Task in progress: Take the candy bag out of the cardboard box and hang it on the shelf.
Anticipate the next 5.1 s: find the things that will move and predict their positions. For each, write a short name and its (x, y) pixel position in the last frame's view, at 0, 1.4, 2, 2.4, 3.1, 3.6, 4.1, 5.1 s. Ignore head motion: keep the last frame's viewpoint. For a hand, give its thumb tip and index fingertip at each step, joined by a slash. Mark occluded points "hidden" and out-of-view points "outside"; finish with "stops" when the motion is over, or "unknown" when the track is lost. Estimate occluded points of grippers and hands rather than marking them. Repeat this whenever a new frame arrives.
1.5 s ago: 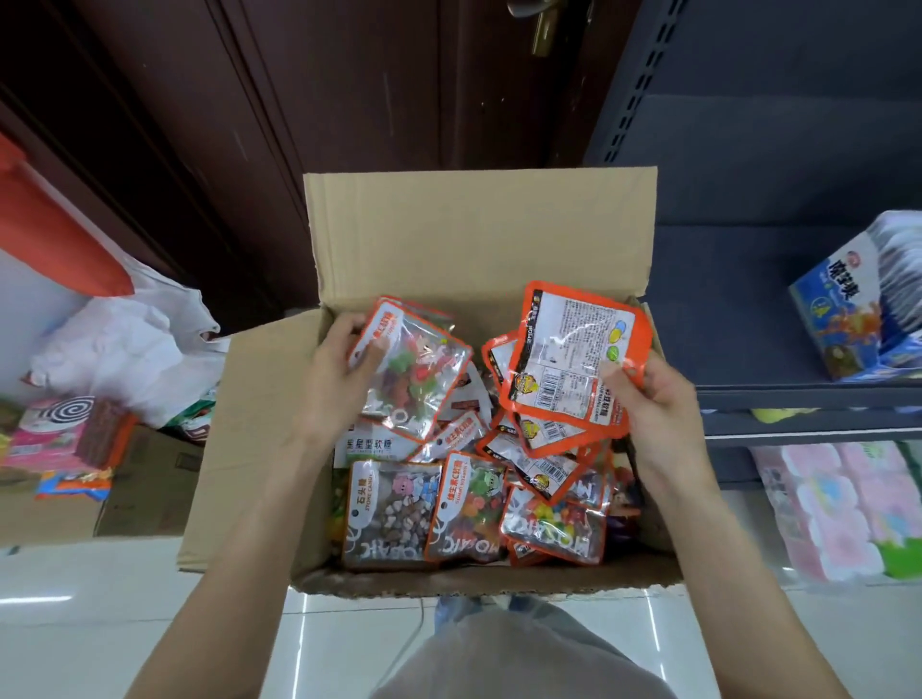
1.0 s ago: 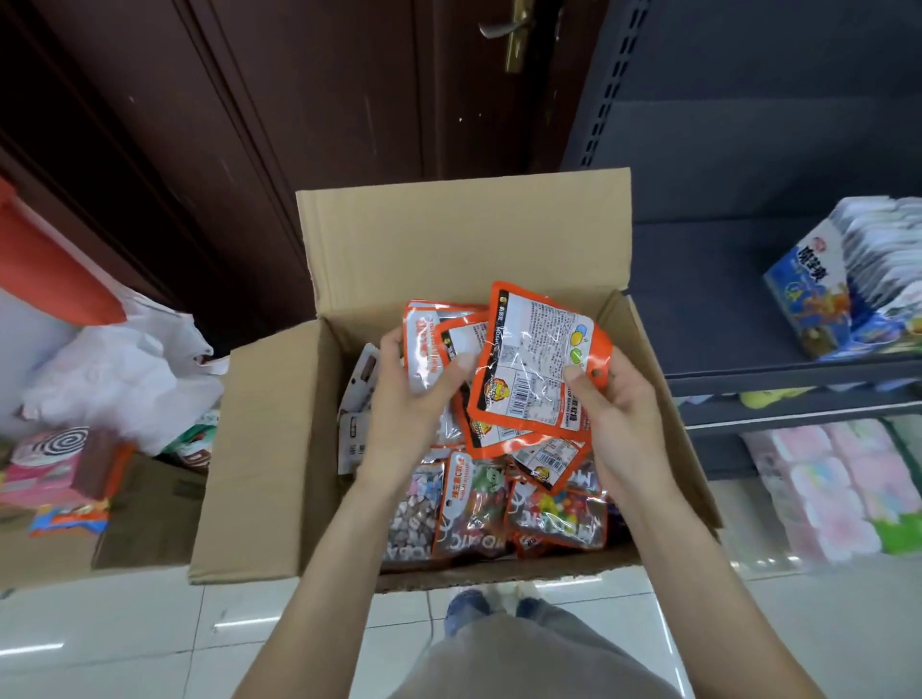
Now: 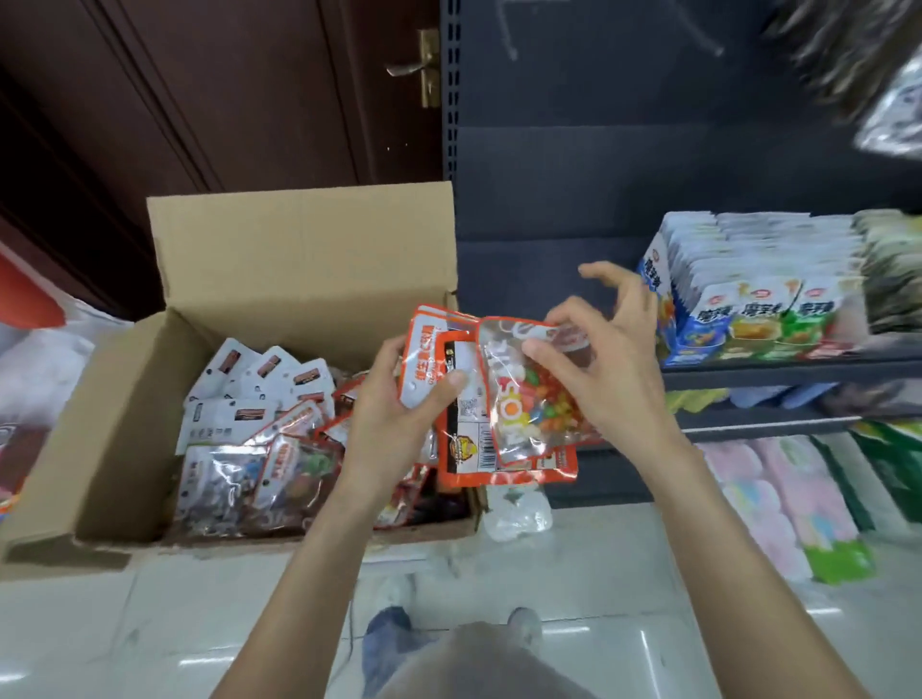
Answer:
orange-edged jelly bean bag: (536, 389) (884, 134) (859, 134) (801, 78) outside stops
orange-edged jelly bean bag: (475, 421) (842, 222) (832, 211) (758, 217) (798, 264) (911, 137) (874, 114) outside
vitamin C gummy bag: (425, 368) (778, 133) (763, 134) (684, 170) (686, 282) (784, 238) (785, 251) (795, 216)
left hand: (463, 369)/(439, 341) (814, 149)/(836, 101) (791, 160)/(804, 115) (708, 188)/(721, 148) (701, 240)/(722, 217) (782, 192)/(824, 118) (793, 198)/(821, 122) (788, 175)/(777, 106)
right hand: (523, 341)/(544, 336) outside (906, 95)/outside (840, 44)/(880, 6) (851, 229)/(837, 230) outside outside (824, 174)/(815, 125)

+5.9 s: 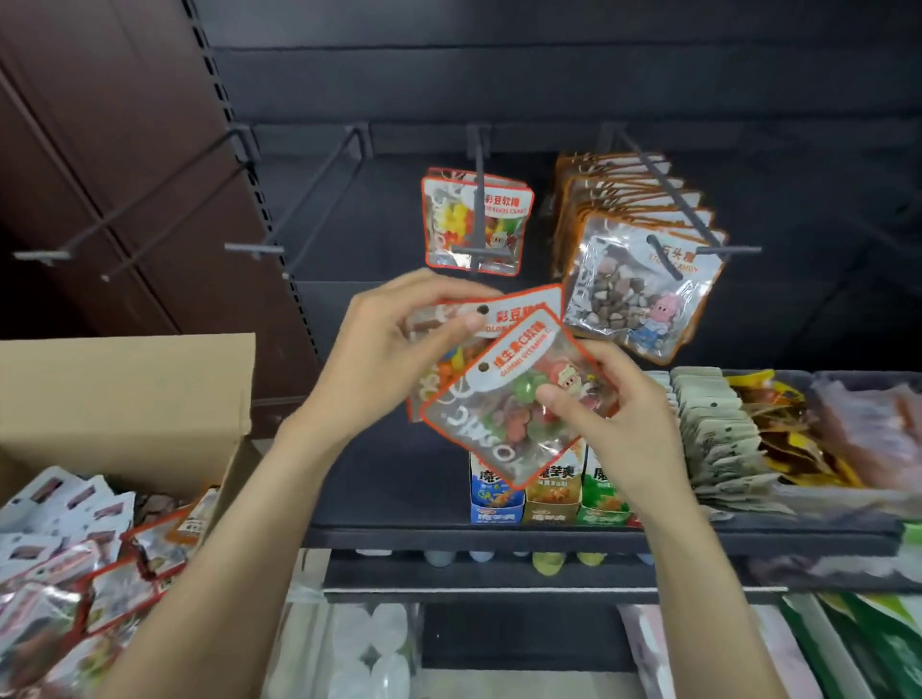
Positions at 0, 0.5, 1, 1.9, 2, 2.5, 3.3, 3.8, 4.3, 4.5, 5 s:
vitamin C gummy bag: (519, 396) (503, 366) (538, 348) (486, 321) (482, 322) (467, 325) (476, 306) (477, 224) (488, 225) stops
orange-edged jelly bean bag: (468, 334) (474, 288) (479, 220) (466, 218) (466, 218) (466, 218) (466, 218) hidden hidden hidden hidden
left hand: (485, 316)/(495, 290) (463, 261)/(462, 253) (452, 205)/(462, 184) (458, 337)/(443, 269) (454, 331)/(443, 271) (435, 307)/(433, 271) (457, 302)/(448, 249) (456, 237)/(443, 170) (386, 333)/(400, 318) (267, 499)/(284, 481) (30, 614)/(47, 580)
right hand: (537, 391)/(552, 359) (518, 354)/(535, 331) (556, 337)/(573, 314) (510, 316)/(532, 272) (501, 320)/(527, 275) (487, 323)/(529, 264) (488, 314)/(528, 253) (483, 283)/(494, 260) (433, 366)/(435, 364) (364, 492)/(370, 491) (121, 568)/(122, 555)

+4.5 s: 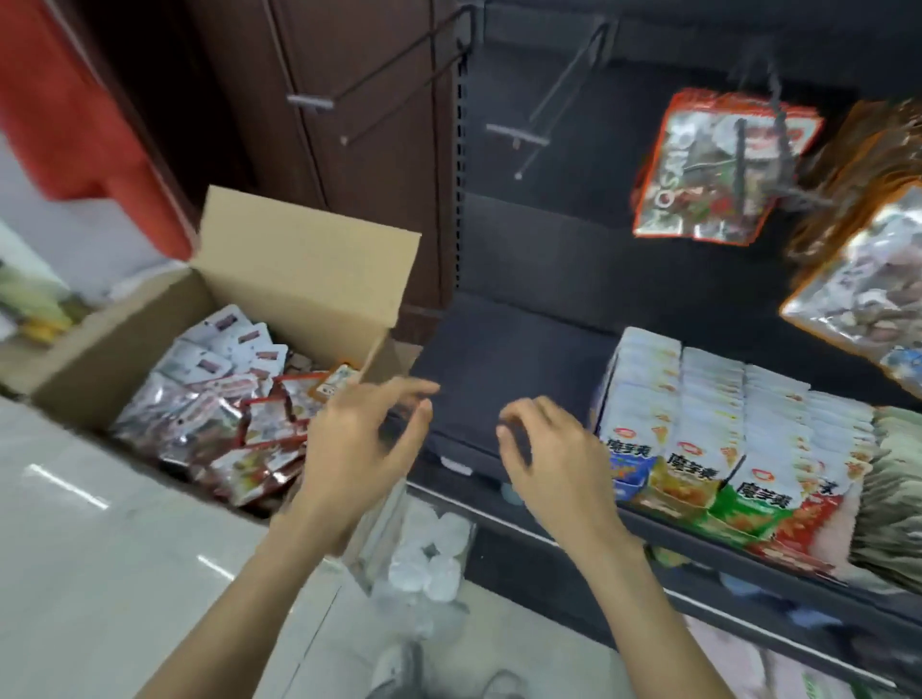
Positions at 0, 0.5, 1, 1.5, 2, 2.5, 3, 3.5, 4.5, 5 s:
brown-edged stone candy bag: (337, 382) (337, 382) (321, 374) (325, 363) (291, 327) (138, 356) (181, 372) (383, 535) outside outside
brown-edged stone candy bag: hidden hidden hidden hidden hidden (199, 314) hidden hidden (801, 507) (846, 471)
orange-edged jelly bean bag: hidden hidden hidden (300, 392) (263, 367) (179, 300) (188, 342) (393, 468) (723, 448) (744, 408)
left hand: (427, 400)/(440, 388) (205, 421)/(220, 399) (251, 431)/(286, 370) (269, 439)/(308, 406) (255, 347)/(257, 345) (167, 298)/(154, 305) (194, 363)/(215, 327) (426, 469)/(420, 462) (784, 472)/(768, 436) (814, 432)/(826, 405)
right hand: (504, 423)/(506, 423) (276, 412)/(277, 401) (293, 385)/(336, 363) (337, 383)/(348, 354) (329, 346)/(328, 322) (232, 333)/(195, 311) (253, 336)/(264, 314) (440, 451)/(470, 423) outside outside

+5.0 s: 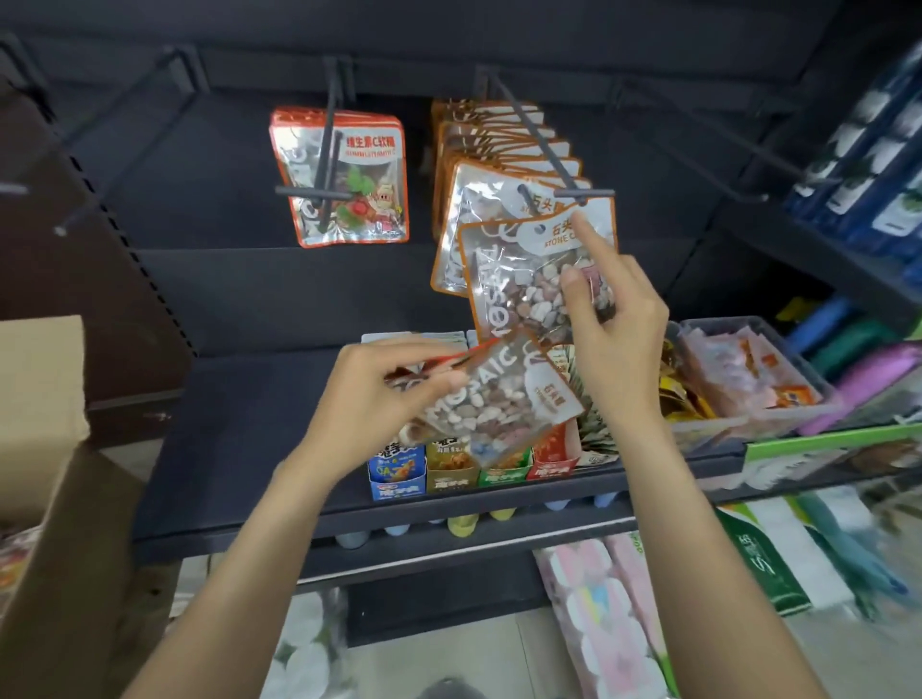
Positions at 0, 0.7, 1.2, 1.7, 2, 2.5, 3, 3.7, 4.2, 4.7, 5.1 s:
brown-edged stone candy bag: (536, 274) (521, 209) (518, 223) (539, 226) (539, 226) (539, 226) (539, 226) hidden hidden hidden hidden
brown-edged stone candy bag: (500, 396) (492, 324) (500, 341) (521, 381) (528, 308) (514, 279) (505, 277) (507, 244) (515, 243) stops
orange-edged jelly bean bag: (418, 378) (434, 356) (444, 377) (459, 433) (468, 401) (453, 355) (437, 354) (429, 365) (482, 405) (445, 510) (399, 537)
orange-edged jelly bean bag: hidden hidden hidden hidden hidden hidden hidden hidden (524, 330) (458, 371) (309, 583)
left hand: (470, 376)/(472, 350) (469, 284)/(470, 271) (472, 309)/(471, 298) (481, 341)/(488, 333) (462, 313)/(466, 304) (460, 246)/(456, 266) (443, 244)/(436, 272) (420, 287)/(419, 304) (459, 307)/(458, 308) (378, 411)/(381, 381) (317, 467)/(301, 480)
right hand: (577, 268)/(585, 216) (543, 242)/(568, 191) (546, 249)/(560, 203) (571, 363)/(571, 367) (574, 259)/(574, 263) (574, 244)/(563, 238) (527, 256)/(545, 216) (507, 247)/(540, 205) (496, 405)/(534, 329) (485, 482)/(512, 445) (441, 447)/(466, 410)

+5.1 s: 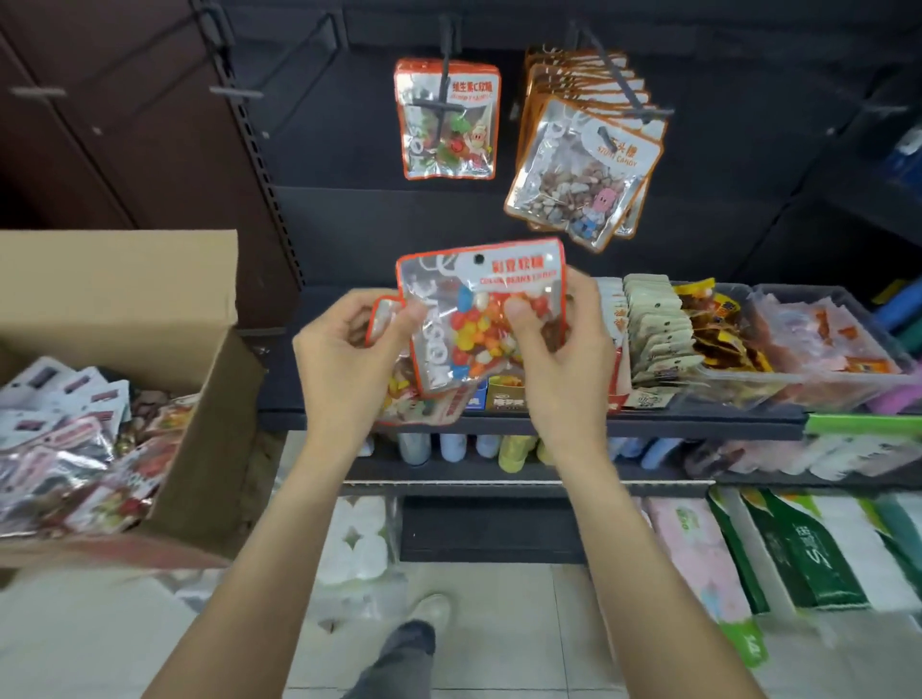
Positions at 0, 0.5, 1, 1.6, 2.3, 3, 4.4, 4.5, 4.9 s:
orange-edged jelly bean bag: (483, 314) (439, 188) (432, 183) (441, 112) (372, 36) (372, 36) hidden hidden hidden
orange-edged jelly bean bag: (411, 378) (395, 284) (395, 268) (382, 224) (416, 201) (421, 163) (439, 131) stops
left hand: (421, 304)/(413, 302) (402, 190)/(388, 194) (408, 199)/(393, 195) (361, 163)/(363, 164) (374, 177)/(350, 147) (401, 144)/(387, 111) (117, 466)/(127, 444) (72, 494)/(84, 469) (45, 444)/(59, 409)
right hand: (511, 295)/(532, 275) (474, 157)/(467, 127) (477, 164)/(470, 129) (467, 158)/(474, 161) (445, 187)/(442, 175) (440, 162)/(455, 145) (238, 421)/(232, 414) (209, 434)/(199, 433) (138, 427)/(143, 400)

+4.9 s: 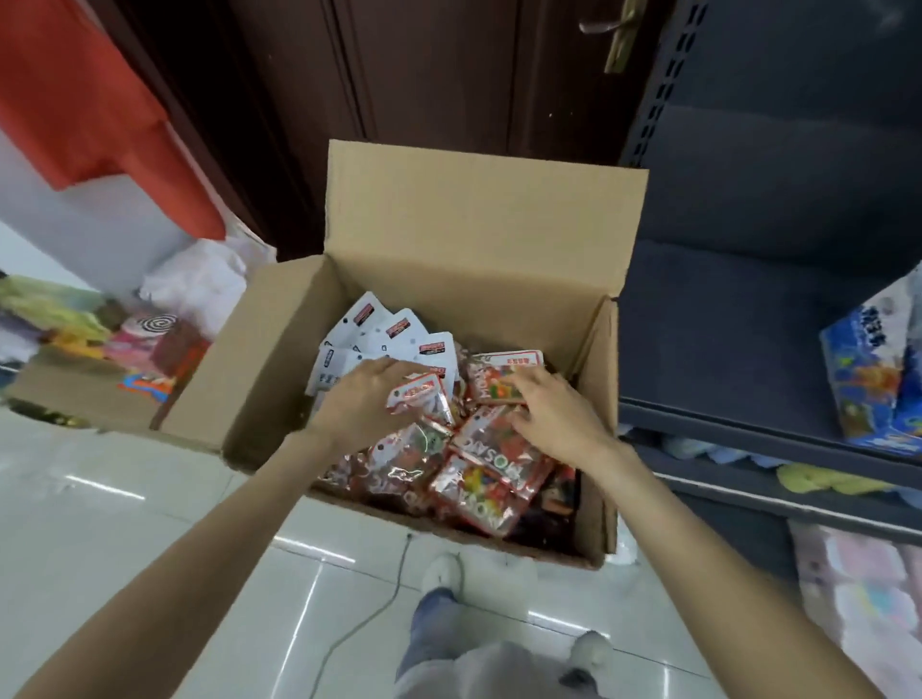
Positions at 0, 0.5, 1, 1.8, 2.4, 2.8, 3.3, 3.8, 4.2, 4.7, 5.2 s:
orange-edged jelly bean bag: (503, 375) (501, 374) (501, 428) (541, 395) (538, 333) (802, 440) outside outside outside outside outside
bunch of orange-edged gummy bags: (415, 425) (412, 427) (411, 428) (421, 356) (441, 321) (747, 430) outside outside outside outside outside
left hand: (421, 407)/(423, 367) (420, 427)/(437, 363) (420, 413)/(437, 356) (412, 313)/(416, 312) (435, 280)/(436, 292) (827, 444)/(738, 364) outside outside outside outside outside
right hand: (509, 405)/(501, 370) (494, 396)/(494, 371) (489, 429)/(497, 404) (509, 393)/(591, 322) (530, 332)/(576, 304) (848, 461)/(869, 424) outside outside outside outside outside

